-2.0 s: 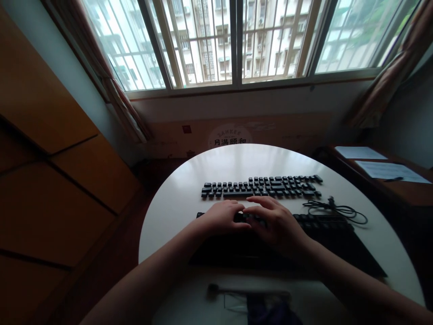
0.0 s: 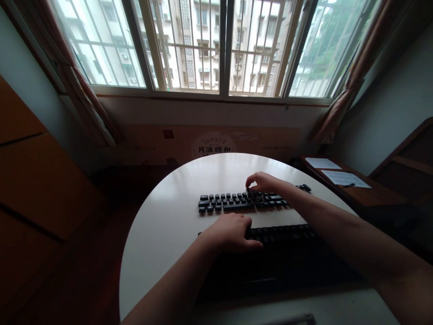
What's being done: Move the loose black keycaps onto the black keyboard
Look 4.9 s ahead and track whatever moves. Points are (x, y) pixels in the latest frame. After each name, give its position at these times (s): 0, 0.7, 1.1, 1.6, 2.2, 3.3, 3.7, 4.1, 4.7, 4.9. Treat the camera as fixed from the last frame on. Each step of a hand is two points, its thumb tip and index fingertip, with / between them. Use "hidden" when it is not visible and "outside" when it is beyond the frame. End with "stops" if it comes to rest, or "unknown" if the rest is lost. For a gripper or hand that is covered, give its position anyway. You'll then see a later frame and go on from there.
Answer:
black keycap: (248, 190) (265, 197) (266, 236) (266, 235) hidden hidden hidden hidden hidden hidden
left hand: (263, 249)/(249, 233) (263, 243)/(249, 234) (264, 235)/(250, 235) (269, 246)/(252, 236) (272, 246)/(252, 232) (272, 250)/(254, 234) stops
right hand: (252, 189)/(247, 189) (266, 205)/(263, 200) (276, 249)/(269, 242) (277, 249)/(271, 246) (284, 225)/(277, 217) (278, 215)/(273, 214) (266, 185)/(262, 184) (258, 186)/(254, 185) (253, 185)/(252, 185) (259, 188)/(258, 188)

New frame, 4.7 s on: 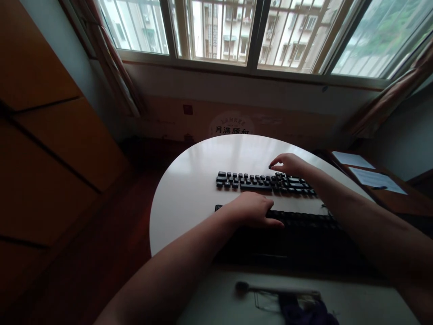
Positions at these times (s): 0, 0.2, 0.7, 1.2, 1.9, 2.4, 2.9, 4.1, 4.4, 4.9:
black keycap: (271, 167) (277, 169) (299, 220) (288, 225) hidden hidden hidden hidden hidden hidden
left hand: (284, 230)/(266, 215) (283, 230)/(266, 215) (278, 216)/(268, 211) (278, 213)/(268, 210) (291, 224)/(273, 213) (293, 226)/(273, 212) (293, 218)/(275, 212) (295, 231)/(286, 205) stops
right hand: (271, 168)/(270, 168) (279, 171)/(277, 171) (307, 226)/(298, 222) (294, 231)/(287, 229) (294, 229)/(287, 212) (298, 228)/(290, 197) (318, 196)/(312, 184) (295, 179)/(290, 177) (283, 171)/(279, 170) (277, 171)/(274, 171)

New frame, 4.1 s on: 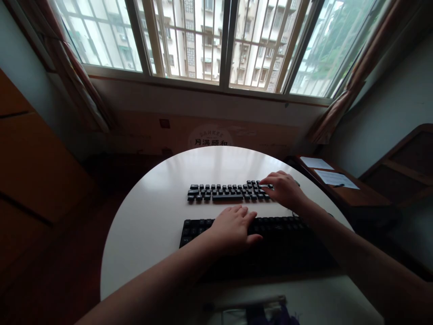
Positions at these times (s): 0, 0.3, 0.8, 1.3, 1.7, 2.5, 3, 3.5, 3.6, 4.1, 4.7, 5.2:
black keycap: (249, 182) (249, 182) (247, 181) (267, 204) (263, 230) hidden hidden hidden hidden hidden hidden hidden
left hand: (264, 239)/(257, 214) (263, 237)/(257, 213) (263, 238)/(257, 215) (261, 236)/(257, 215) (254, 233)/(255, 215) (264, 236)/(254, 222) (266, 234)/(253, 219) (262, 231)/(255, 216) (258, 230)/(259, 214) (255, 237)/(265, 237) (258, 245)/(263, 240) (259, 249)/(264, 239)
right hand: (264, 187)/(259, 186) (255, 180)/(251, 179) (249, 181)/(247, 181) (269, 206)/(272, 205) (270, 238)/(267, 235) (270, 236)/(253, 215) (273, 236)/(254, 208) (275, 213)/(266, 208) (277, 207)/(268, 204) (279, 198)/(272, 196) (264, 181)/(260, 180) (256, 182)/(251, 180)

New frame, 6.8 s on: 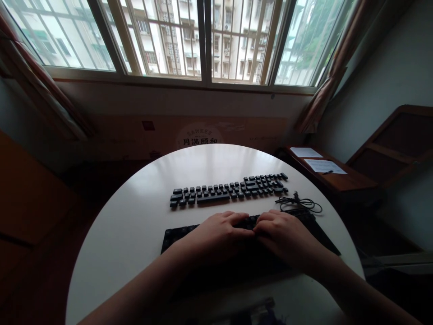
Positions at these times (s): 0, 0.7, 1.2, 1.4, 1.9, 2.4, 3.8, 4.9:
black keycap: (246, 179) (246, 179) (246, 179) (246, 179) (246, 164) (277, 198) (261, 230) (260, 229)
left hand: (245, 247)/(258, 239) (249, 254)/(259, 238) (249, 257)/(257, 241) (248, 258)/(258, 237) (248, 257)/(257, 236) (245, 246)/(256, 224) (241, 234)/(240, 221) (242, 235)/(241, 222)
right hand: (260, 235)/(254, 235) (262, 183)/(260, 183) (249, 177)/(245, 175) (249, 179)/(245, 178) (247, 167)/(245, 165) (280, 202)/(275, 197) (269, 237)/(268, 242) (266, 235)/(263, 239)

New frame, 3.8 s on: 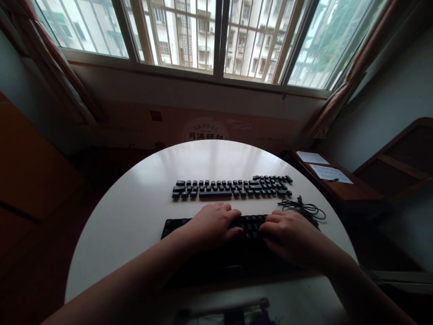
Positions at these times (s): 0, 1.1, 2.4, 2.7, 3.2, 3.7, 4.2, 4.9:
left hand: (241, 231)/(240, 218) (241, 232)/(241, 219) (240, 231)/(240, 220) (241, 232)/(240, 219) (241, 231)/(241, 219) (241, 231)/(240, 219) (240, 231)/(241, 217) (263, 268)/(266, 233)
right hand: (268, 237)/(267, 241) (265, 234)/(262, 238) (268, 235)/(261, 237) (266, 235)/(262, 238) (267, 235)/(264, 239) (267, 237)/(266, 243) (270, 241)/(265, 245) (274, 194)/(271, 197)

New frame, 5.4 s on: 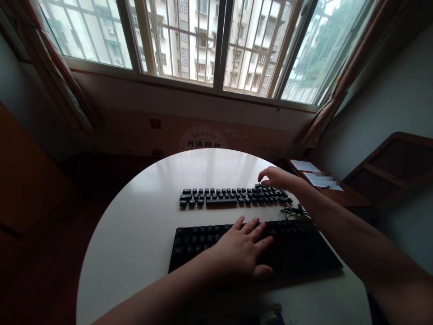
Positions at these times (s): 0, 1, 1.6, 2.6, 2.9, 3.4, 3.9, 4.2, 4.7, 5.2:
black keycap: (258, 186) (276, 203) (279, 234) (277, 237) (278, 236) (279, 236) (278, 237) hidden hidden hidden
left hand: (276, 275)/(274, 238) (270, 272)/(275, 240) (257, 235)/(255, 236) (254, 233)/(254, 233) stops
right hand: (263, 182)/(259, 182) (281, 206)/(276, 200) (287, 240)/(280, 239) (287, 240)/(278, 239) (284, 241)/(278, 238) (287, 242)/(279, 240) (285, 242)/(278, 240) (285, 244)/(278, 243) (295, 238)/(282, 236) (293, 238)/(282, 239)

